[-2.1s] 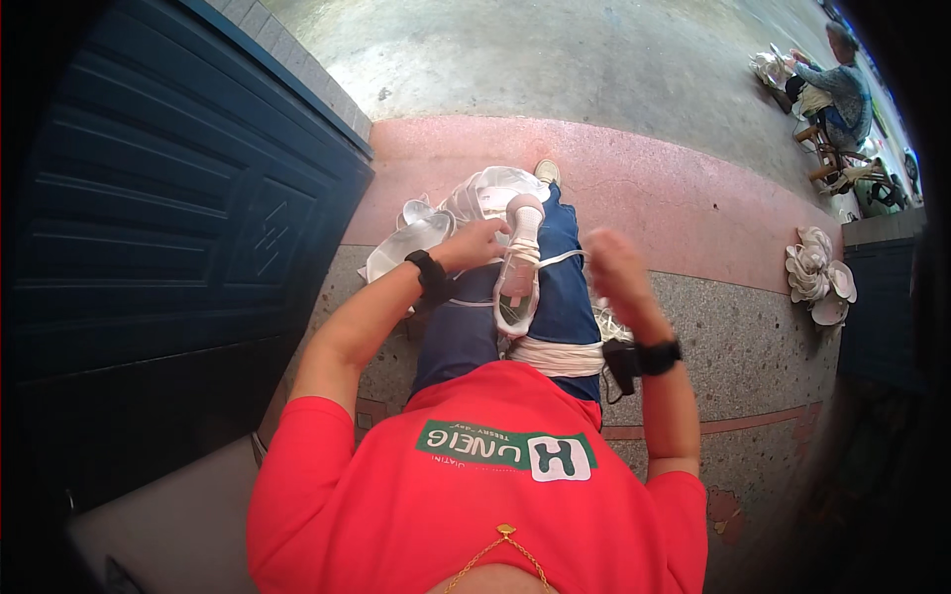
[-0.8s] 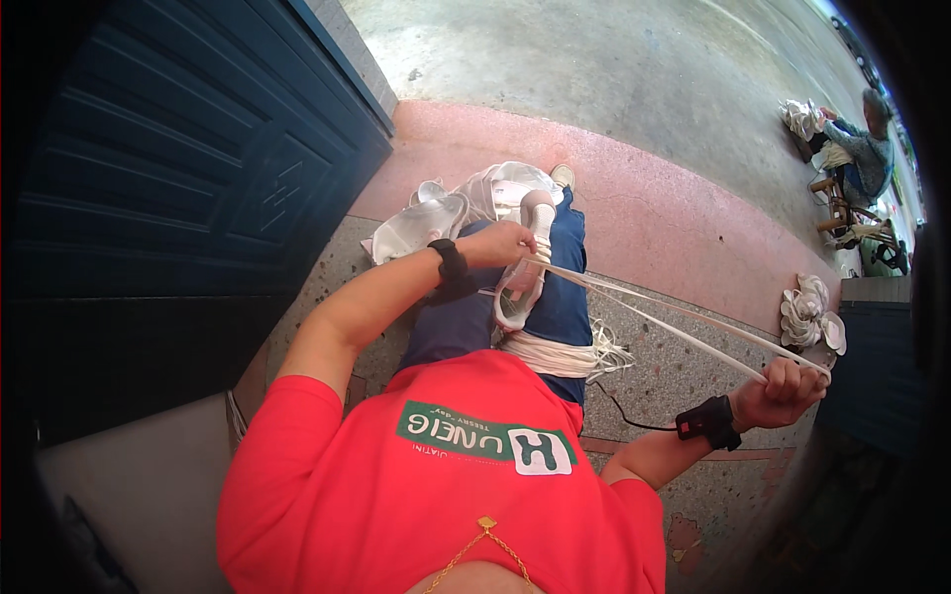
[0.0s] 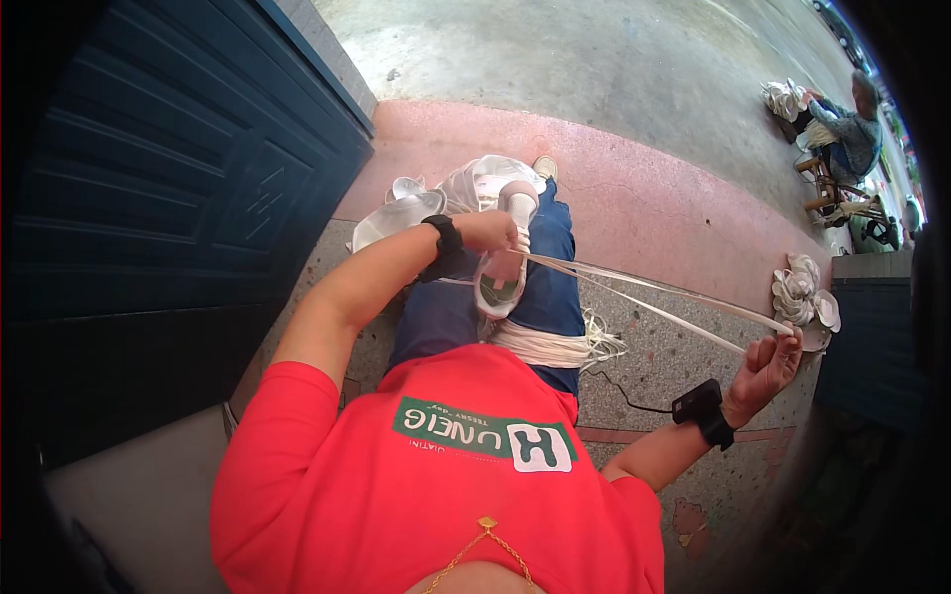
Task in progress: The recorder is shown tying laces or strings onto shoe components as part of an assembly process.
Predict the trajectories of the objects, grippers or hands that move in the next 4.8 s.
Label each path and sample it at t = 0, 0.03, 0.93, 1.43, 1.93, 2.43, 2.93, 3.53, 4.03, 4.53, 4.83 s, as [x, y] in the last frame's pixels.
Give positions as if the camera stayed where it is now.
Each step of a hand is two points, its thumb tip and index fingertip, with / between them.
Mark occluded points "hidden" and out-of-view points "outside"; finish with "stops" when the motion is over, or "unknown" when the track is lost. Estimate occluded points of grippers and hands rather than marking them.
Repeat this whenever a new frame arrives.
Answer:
flat white shoelace: [624, 285] [624, 285] [487, 235] [507, 242] [513, 247] [517, 252] [517, 251] [519, 245] [510, 251] stops
left hand: [503, 248]/[510, 255] [503, 249]/[510, 256] [319, 85]/[334, 96] [474, 241]/[472, 245] [493, 253]/[490, 254] [505, 264]/[504, 269] [513, 263]/[511, 274] [518, 271]/[524, 253] [485, 291]/[492, 284] [493, 297]/[499, 291] [494, 295]/[500, 290]
right hand: [795, 341]/[791, 331] [793, 341]/[791, 331] [497, 283]/[491, 286] [510, 276]/[503, 287] [504, 286]/[504, 301] [500, 298]/[502, 311] [520, 283]/[524, 302] [539, 252]/[531, 271] [528, 269]/[521, 269] [516, 268]/[513, 271] [515, 268]/[515, 260]

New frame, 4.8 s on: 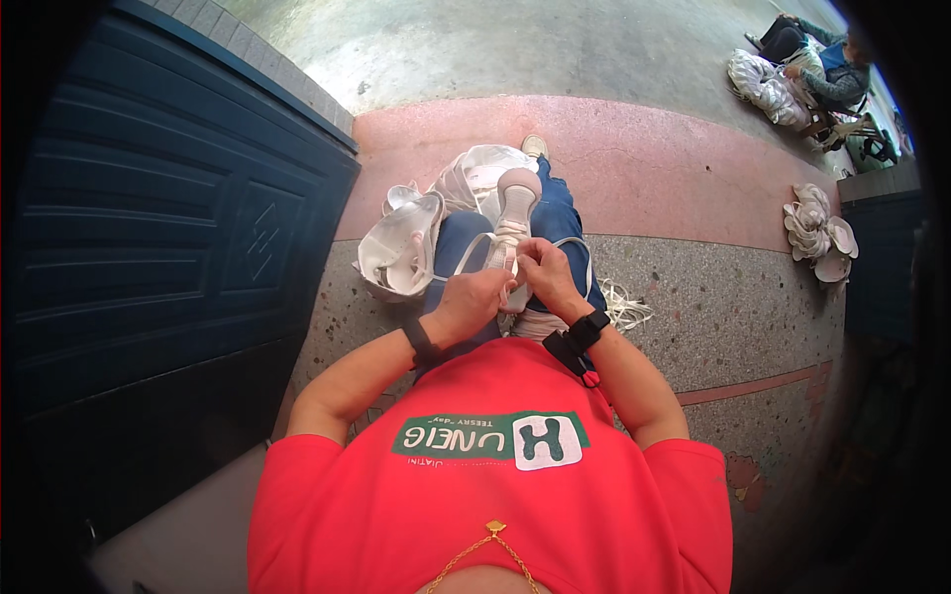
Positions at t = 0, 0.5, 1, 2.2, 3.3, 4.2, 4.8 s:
flat white shoelace: [511, 238] [500, 239] [508, 235] [527, 254] [512, 235] [523, 231] [508, 242]
left hand: [503, 290]/[508, 283] [475, 243]/[481, 227] [500, 249]/[501, 222] [492, 249]/[488, 243] [497, 253]/[495, 251] [520, 244]/[517, 240] [469, 272]/[468, 268]
right hand: [521, 257]/[519, 249] [512, 256]/[507, 241] [515, 252]/[510, 245] [593, 236]/[600, 218] [527, 253]/[525, 245] [527, 239]/[527, 231] [527, 255]/[525, 244]

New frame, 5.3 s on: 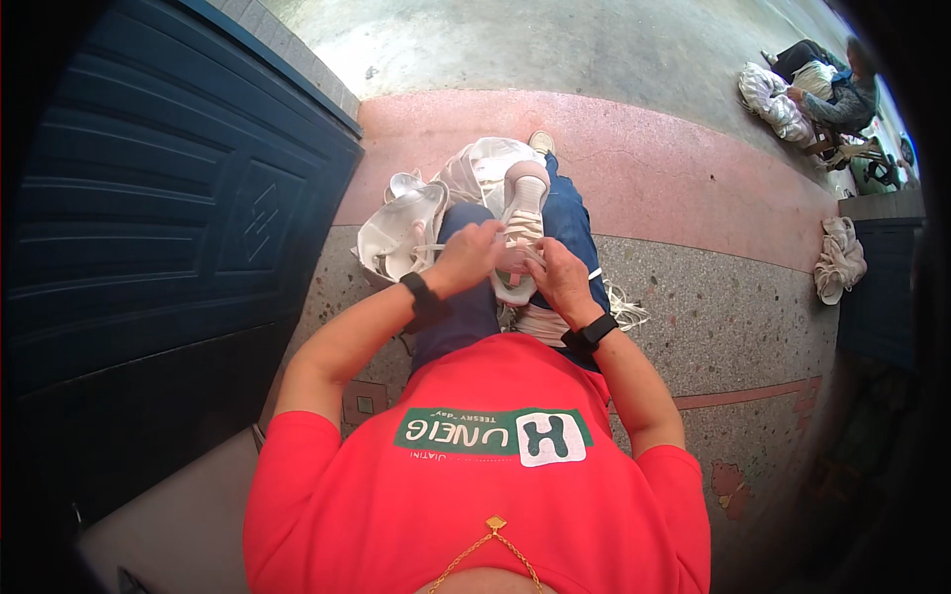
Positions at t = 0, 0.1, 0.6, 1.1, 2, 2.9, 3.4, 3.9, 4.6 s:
left hand: [495, 242]/[495, 234] [499, 234]/[497, 227] [505, 249]/[510, 241] [499, 249]/[501, 246] [441, 223]/[443, 226] [449, 250]/[425, 203] [471, 268]/[475, 260] [473, 256]/[473, 255] [487, 239]/[484, 241]
right hand: [531, 261]/[538, 248] [532, 261]/[536, 248] [532, 251]/[540, 253] [529, 246]/[542, 257] [569, 243]/[565, 224] [559, 263]/[568, 255] [586, 261]/[588, 261] [551, 255]/[553, 258] [544, 251]/[545, 255]

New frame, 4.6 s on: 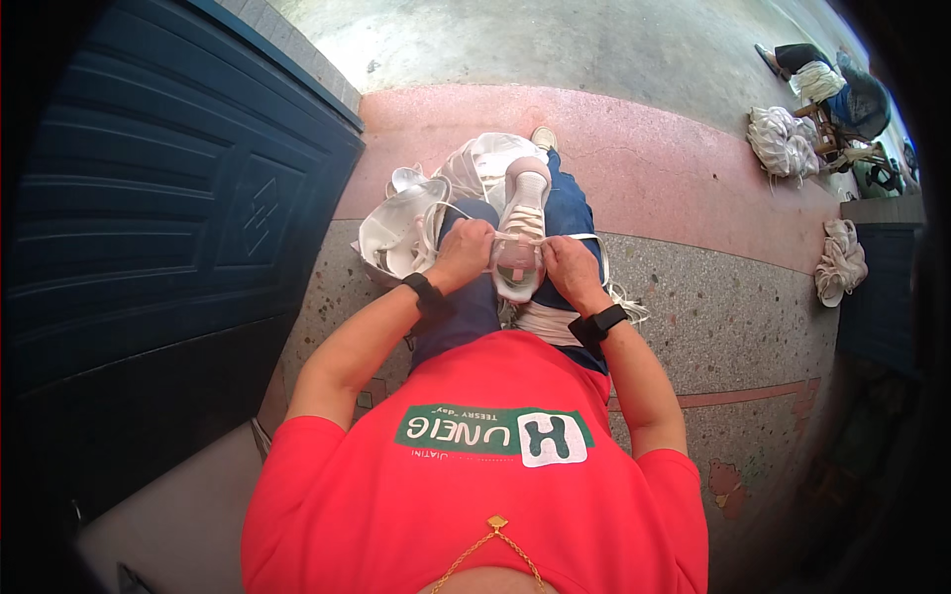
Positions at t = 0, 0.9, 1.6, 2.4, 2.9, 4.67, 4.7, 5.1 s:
left hand: [490, 235]/[487, 237] [503, 250]/[496, 242] [490, 227]/[502, 221] [497, 233]/[492, 235] [486, 218]/[490, 213] [461, 231]/[463, 235] [469, 242]/[470, 244] [485, 240]/[485, 243]
right hand: [546, 248]/[548, 253] [547, 250]/[554, 250] [568, 226]/[561, 224] [513, 244]/[513, 243] [517, 249]/[519, 254] [605, 268]/[597, 256] [619, 265]/[612, 254] [718, 239]/[710, 220]

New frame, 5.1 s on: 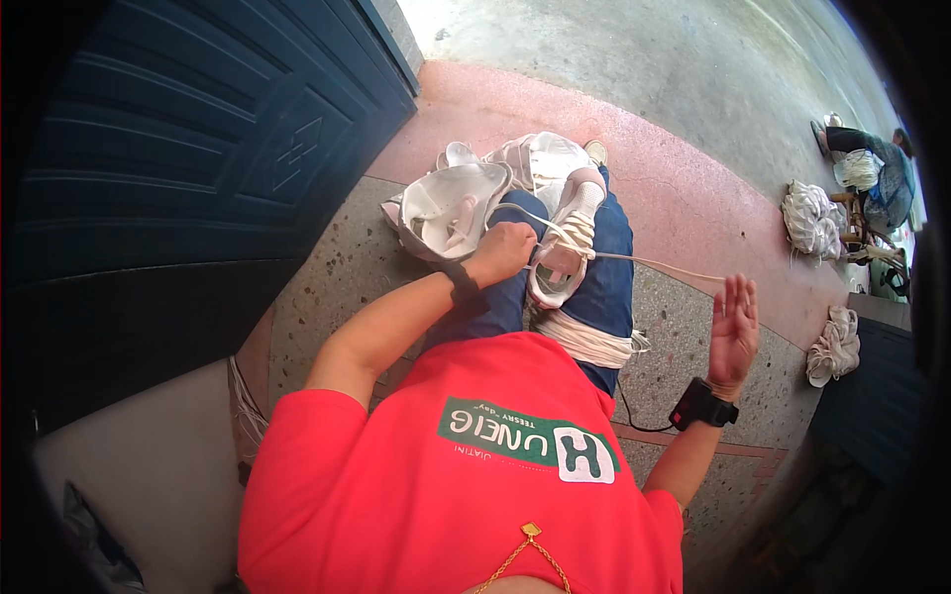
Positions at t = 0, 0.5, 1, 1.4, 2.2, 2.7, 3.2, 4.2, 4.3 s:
left hand: [533, 239]/[531, 241] [548, 249]/[536, 247] [547, 260]/[546, 255] [571, 272]/[571, 265] [578, 273]/[579, 277] [580, 267]/[580, 275] [574, 202]/[576, 199] [421, 187]/[410, 190] [403, 172]/[390, 178]
right hand: [750, 303]/[747, 283] [597, 292]/[595, 289] [593, 272]/[592, 273] [592, 273]/[594, 274] [588, 277]/[590, 275] [588, 266]/[590, 252] [604, 289]/[602, 285] [582, 338]/[586, 336] [578, 329]/[582, 327]

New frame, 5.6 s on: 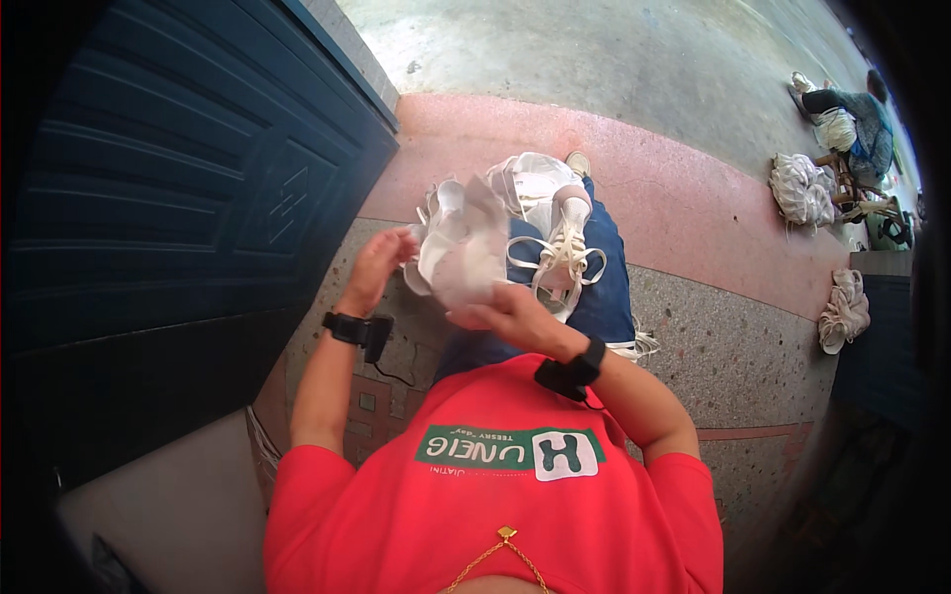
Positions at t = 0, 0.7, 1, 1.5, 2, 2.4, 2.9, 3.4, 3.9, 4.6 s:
unlaced pink and white shoe upper: [468, 249] [568, 256] [574, 255] [565, 260] [583, 261] [570, 246] [577, 256] [572, 258] [584, 263] [603, 264]
bundle of white shoe uppers: [431, 238] [443, 234] [466, 260] stops
left hand: [394, 238]/[411, 235] [500, 290]/[508, 264] [529, 292]/[535, 271] [525, 299]/[537, 281] [547, 309]/[579, 292] [543, 313]/[570, 303] [544, 301]/[553, 279] [537, 282]/[528, 271] [561, 287]/[559, 278] [598, 276]/[591, 289]
right hand: [469, 315]/[461, 308] [587, 290]/[574, 273] [608, 285]/[590, 277] [589, 275]/[567, 267] [594, 289]/[576, 281] [575, 292]/[587, 274] [584, 298]/[589, 279] [585, 302]/[588, 280] [585, 347]/[591, 348] [655, 300]/[654, 304]

